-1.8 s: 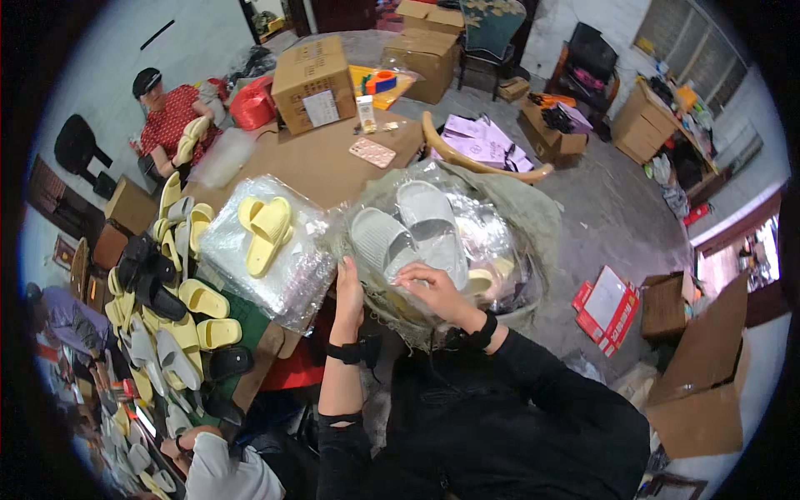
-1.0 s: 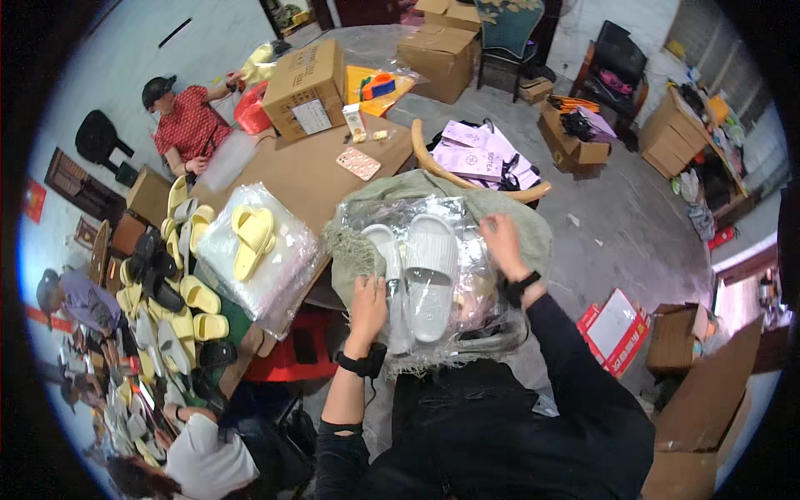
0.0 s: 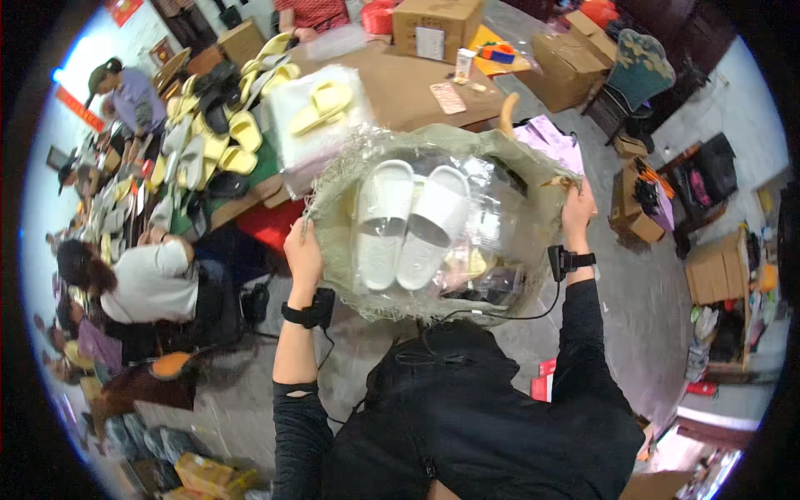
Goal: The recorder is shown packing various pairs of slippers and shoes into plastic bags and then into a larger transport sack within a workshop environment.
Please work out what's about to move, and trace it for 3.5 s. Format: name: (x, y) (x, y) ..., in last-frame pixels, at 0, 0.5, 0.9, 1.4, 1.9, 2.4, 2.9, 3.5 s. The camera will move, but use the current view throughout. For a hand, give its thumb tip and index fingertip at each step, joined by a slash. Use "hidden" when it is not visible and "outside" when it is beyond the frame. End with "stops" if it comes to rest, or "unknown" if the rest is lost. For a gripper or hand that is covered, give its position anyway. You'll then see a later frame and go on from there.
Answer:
large filled green woven sack: (440, 222) (409, 287) (389, 278) (387, 298) (390, 300) (374, 339) (353, 341) (321, 376)
bagged pair of gray slippers: (411, 225) (411, 317) (431, 344) (438, 338) (417, 303) hidden hidden hidden
left hand: (315, 226)/(316, 219) (339, 306)/(347, 301) (396, 286)/(400, 286) (398, 297)/(386, 284) (409, 362)/(407, 369) (363, 421)/(375, 430) (382, 418)/(379, 421) (380, 449)/(380, 443)
right hand: (576, 183)/(575, 177) (502, 223)/(497, 210) (412, 286)/(405, 273) (391, 283)/(395, 276) (370, 263)/(376, 267) (391, 284)/(395, 279) (380, 339)/(392, 338) (335, 416)/(346, 412)

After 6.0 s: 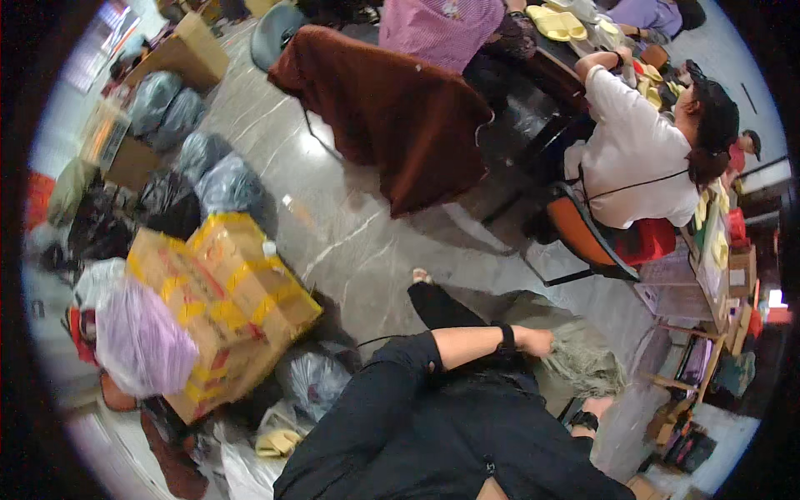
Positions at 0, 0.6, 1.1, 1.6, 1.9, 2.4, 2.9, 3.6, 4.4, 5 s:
large filled green woven sack: (562, 350) (528, 312) (444, 238) (353, 169) (320, 132) (304, 112) (276, 94) (261, 128) (250, 111) (238, 87)
left hand: (547, 354)/(543, 353) (488, 297)/(479, 302) (401, 252)/(396, 263) (312, 171)/(314, 184) (293, 124)/(295, 137) (264, 100)/(256, 111) (238, 102)/(231, 114) (263, 65)/(266, 71) (252, 60)/(253, 62) (231, 68)/(231, 72)
right hand: (606, 388)/(608, 380) (578, 377)/(579, 367) (529, 296)/(535, 286) (418, 188)/(434, 185) (373, 140)/(385, 141) (339, 133)/(354, 137) (236, 120)/(237, 134) (237, 128)/(237, 137) (209, 125)/(217, 133) (203, 103)/(212, 104)

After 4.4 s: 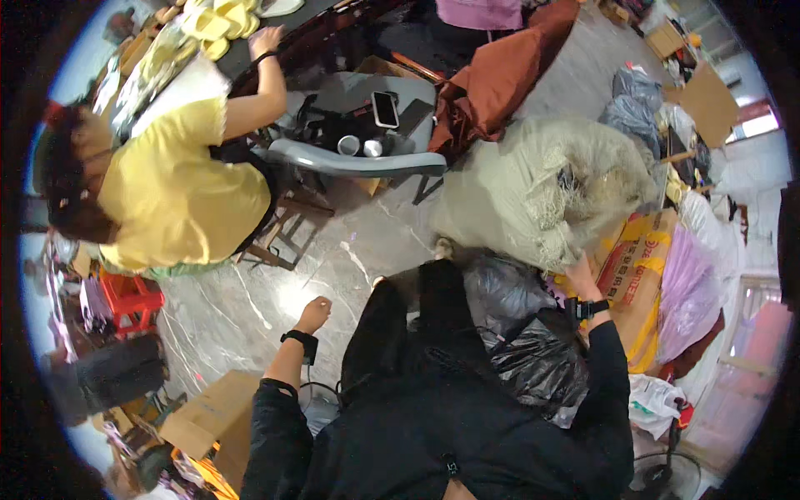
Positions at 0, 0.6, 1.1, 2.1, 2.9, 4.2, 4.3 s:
large filled green woven sack: (548, 190) (504, 228) (464, 252) (417, 280) (287, 300) (262, 331) (258, 337)
left hand: (329, 305)/(330, 304) (326, 353)/(329, 355) (311, 353)/(315, 352) (296, 326)/(300, 320) (236, 371)/(240, 369) (164, 309)/(168, 307) (162, 305)/(166, 303)
right hand: (555, 263)/(564, 245) (507, 308)/(510, 287) (497, 329)/(508, 302) (379, 330)/(379, 328) (265, 348)/(270, 340) (252, 378)/(264, 371) (246, 378)/(260, 371)

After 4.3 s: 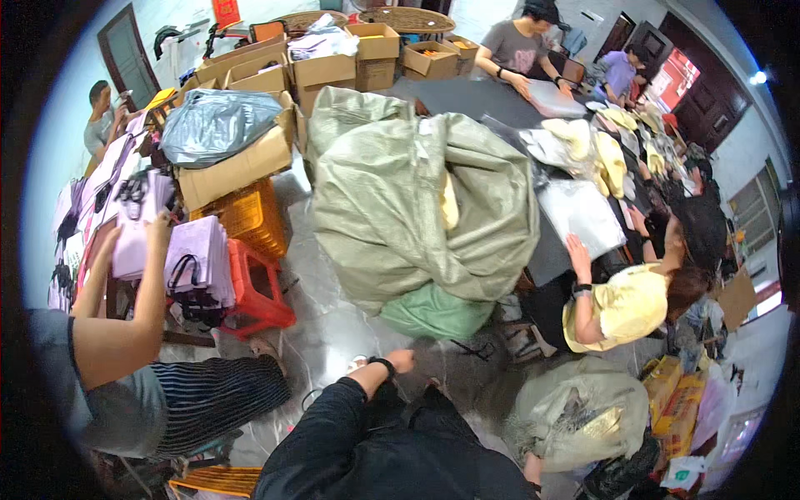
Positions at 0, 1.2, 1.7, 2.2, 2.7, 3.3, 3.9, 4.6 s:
large filled green woven sack: (578, 412) (486, 454) (493, 460) (483, 460) (484, 466) (455, 354) (438, 352) (449, 361)
left hand: (412, 363)/(410, 362) (429, 453)/(445, 452) (431, 431)/(436, 422) (427, 421)/(423, 416) (392, 426)/(414, 408) (342, 278)/(352, 278) (345, 295)/(344, 287) (404, 410)/(432, 401)
right hand: (526, 453)/(537, 447) (435, 469)/(447, 451) outside outside outside (562, 343)/(581, 334) (423, 420)/(436, 423) (429, 432)/(426, 426)

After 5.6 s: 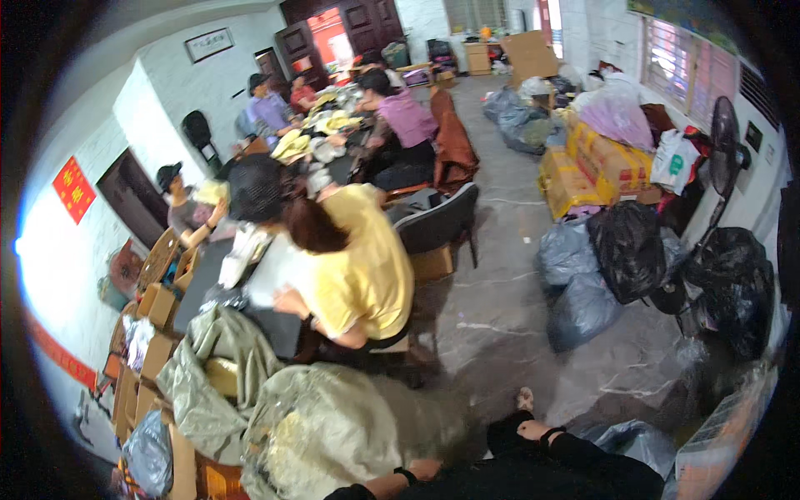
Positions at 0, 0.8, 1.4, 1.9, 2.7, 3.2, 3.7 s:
left hand: (437, 477)/(435, 477) (540, 246)/(541, 248) (538, 153)/(538, 148) (516, 124)/(516, 120) (491, 147)/(490, 150) (512, 151)/(514, 156) (518, 139)/(519, 145)
right hand: (516, 433)/(520, 432) (527, 277)/(517, 279) (508, 169)/(504, 185) (500, 128)/(497, 140) (531, 142)/(532, 146) (544, 146)/(547, 150) (544, 153)/(543, 157)

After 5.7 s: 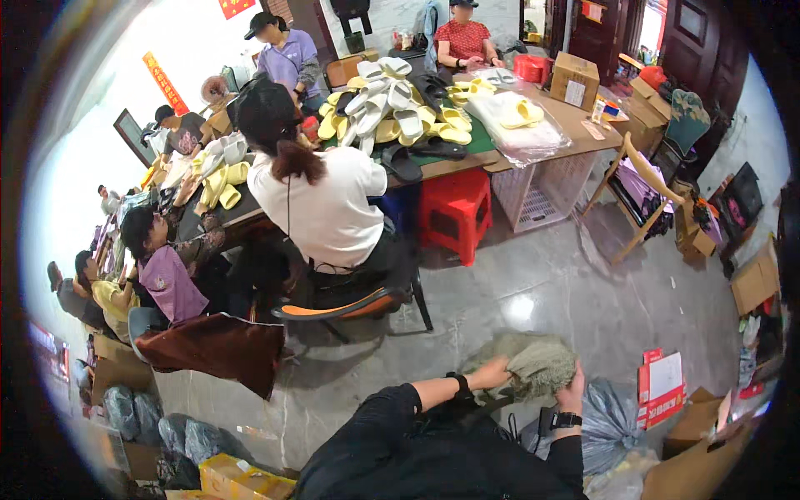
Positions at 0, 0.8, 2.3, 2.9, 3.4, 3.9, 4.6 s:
crumpled empty green woven sack: (531, 367) (575, 286) (606, 264) (630, 282) (653, 250) (654, 231) (653, 183)
left hand: (507, 375)/(509, 367) (585, 288)/(580, 291) (560, 303)/(557, 302) (586, 302)/(591, 286) (616, 264)/(608, 251) (613, 251)/(603, 250) (620, 195)/(617, 184)
right hand: (574, 360)/(562, 354) (582, 318)/(582, 312) (580, 278)/(566, 276) (613, 304)/(604, 280) (620, 248)/(614, 252) (636, 224)/(633, 233) (638, 181)/(638, 171)

